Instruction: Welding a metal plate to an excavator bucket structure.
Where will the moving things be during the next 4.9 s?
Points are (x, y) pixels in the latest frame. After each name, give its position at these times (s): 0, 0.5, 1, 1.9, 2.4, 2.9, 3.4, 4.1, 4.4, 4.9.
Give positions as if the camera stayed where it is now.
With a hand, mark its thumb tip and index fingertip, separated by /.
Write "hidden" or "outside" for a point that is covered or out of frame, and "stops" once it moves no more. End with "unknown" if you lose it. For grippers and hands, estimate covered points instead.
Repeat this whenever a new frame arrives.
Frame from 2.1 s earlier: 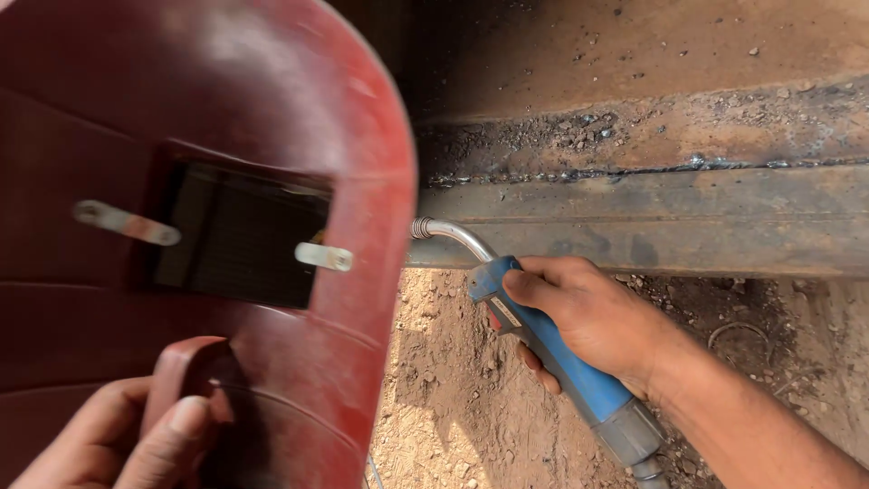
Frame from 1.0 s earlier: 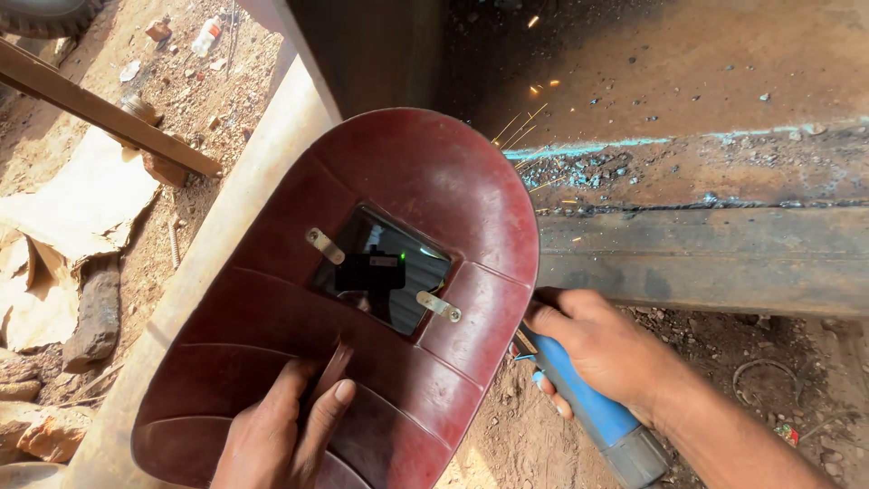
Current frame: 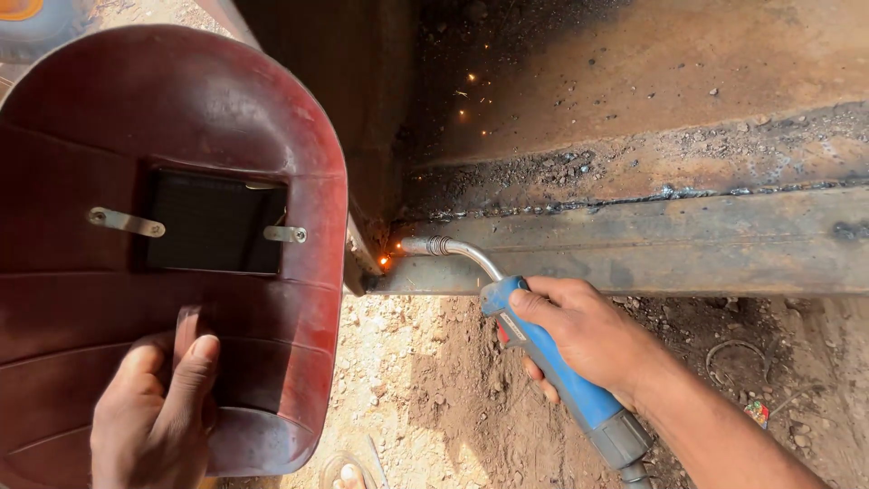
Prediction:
dark red handheld welding shield: (176, 258) (277, 289) (340, 307) (338, 308) (335, 312) (336, 313) (336, 315) (190, 263) (218, 270) (342, 312)
blue-handled MIG welding torch: (543, 346) (538, 349) (534, 350) (526, 348) (523, 344) (524, 345) (522, 345) (534, 346) stops
left hand: (210, 345)/(205, 359) (273, 358)/(259, 363) (329, 363)/(303, 365) (331, 360)/(303, 368) (326, 362)/(298, 375) (324, 365)/(294, 383) (324, 364)/(298, 383) (214, 337)/(227, 341) (233, 340)/(245, 346) (325, 372)/(301, 377)

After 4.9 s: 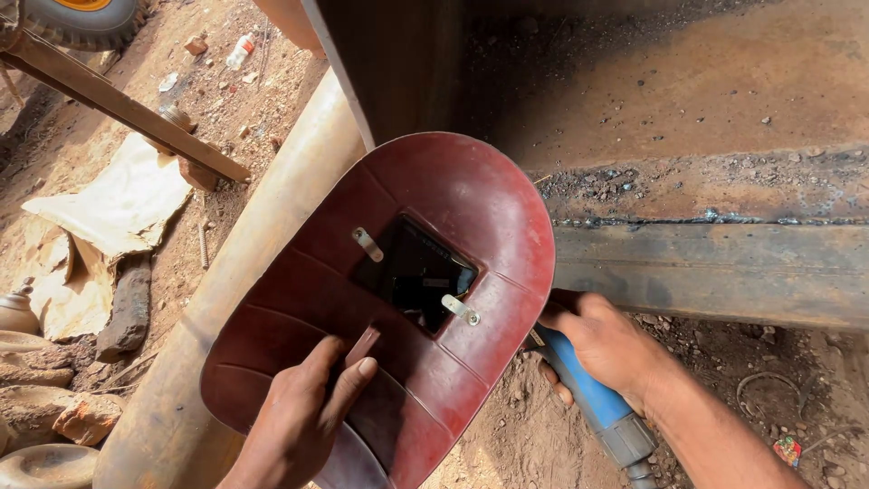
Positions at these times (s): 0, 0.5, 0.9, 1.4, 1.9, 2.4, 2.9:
dark red handheld welding shield: (384, 310) (384, 312) (385, 310) (382, 308) (375, 300) (173, 284) (178, 299)
blue-handled MIG welding torch: (566, 359) (566, 360) (568, 358) (563, 357) (558, 357) (608, 336) (602, 341)
left hand: (367, 363)/(343, 367) (368, 363)/(348, 366) (368, 364)/(350, 366) (373, 361)/(351, 366) (360, 357)/(351, 345) (190, 330)/(216, 339) (185, 341)/(207, 352)
right hand: (537, 311)/(538, 338) (532, 304)/(522, 325) (531, 301)/(523, 328) (536, 308)/(532, 324) (539, 310)/(533, 318) (588, 274)/(563, 286) (584, 281)/(560, 290)

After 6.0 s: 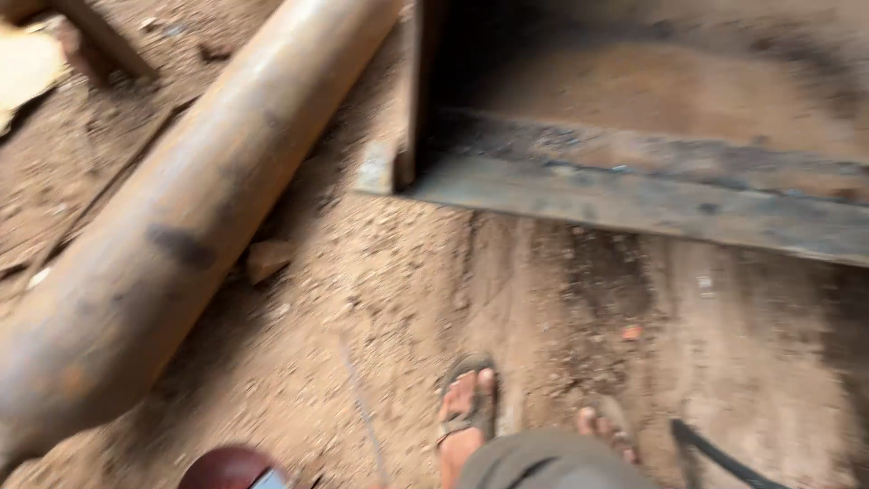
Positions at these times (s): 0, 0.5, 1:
long thin metal rod: (363, 407) (442, 229) (564, 73)

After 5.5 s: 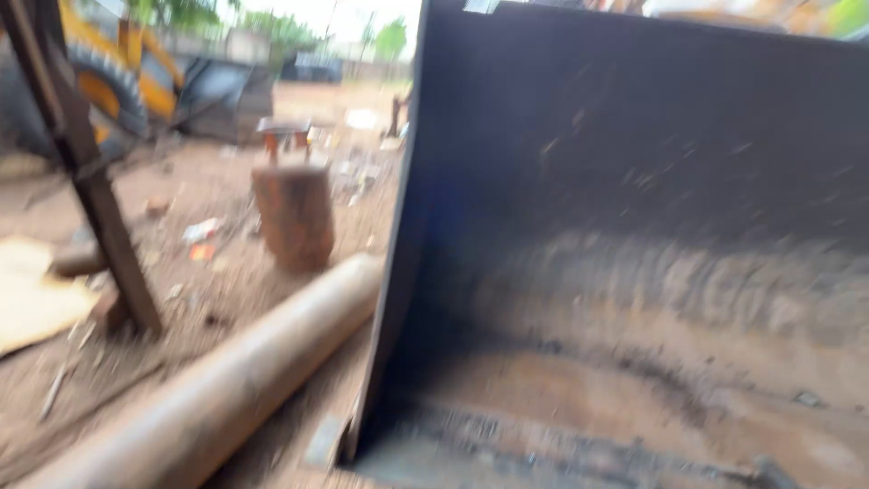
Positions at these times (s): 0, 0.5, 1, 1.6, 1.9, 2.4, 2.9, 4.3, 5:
long thin metal rod: hidden hidden hidden outside (422, 473) (443, 392) (468, 345) outside outside

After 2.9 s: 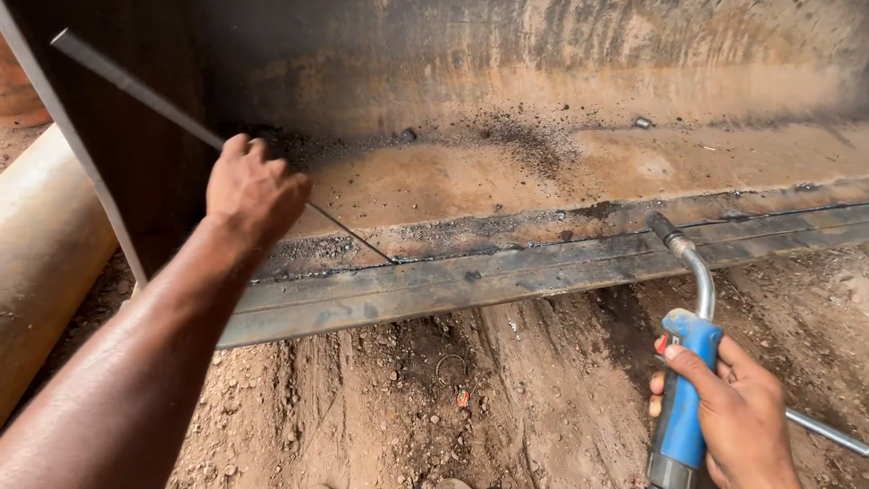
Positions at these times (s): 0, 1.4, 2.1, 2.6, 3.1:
blue-handled MIG welding torch: (683, 380) (691, 431) (669, 385) (675, 390) (681, 395)
long thin metal rod: (265, 177) outside (220, 476) outside outside
left hand: (292, 199)/(281, 204) outside (271, 487)/outside outside (104, 482)/outside
right hand: (671, 350)/(673, 325) (673, 397)/(684, 349) (688, 333)/(667, 314) unknown

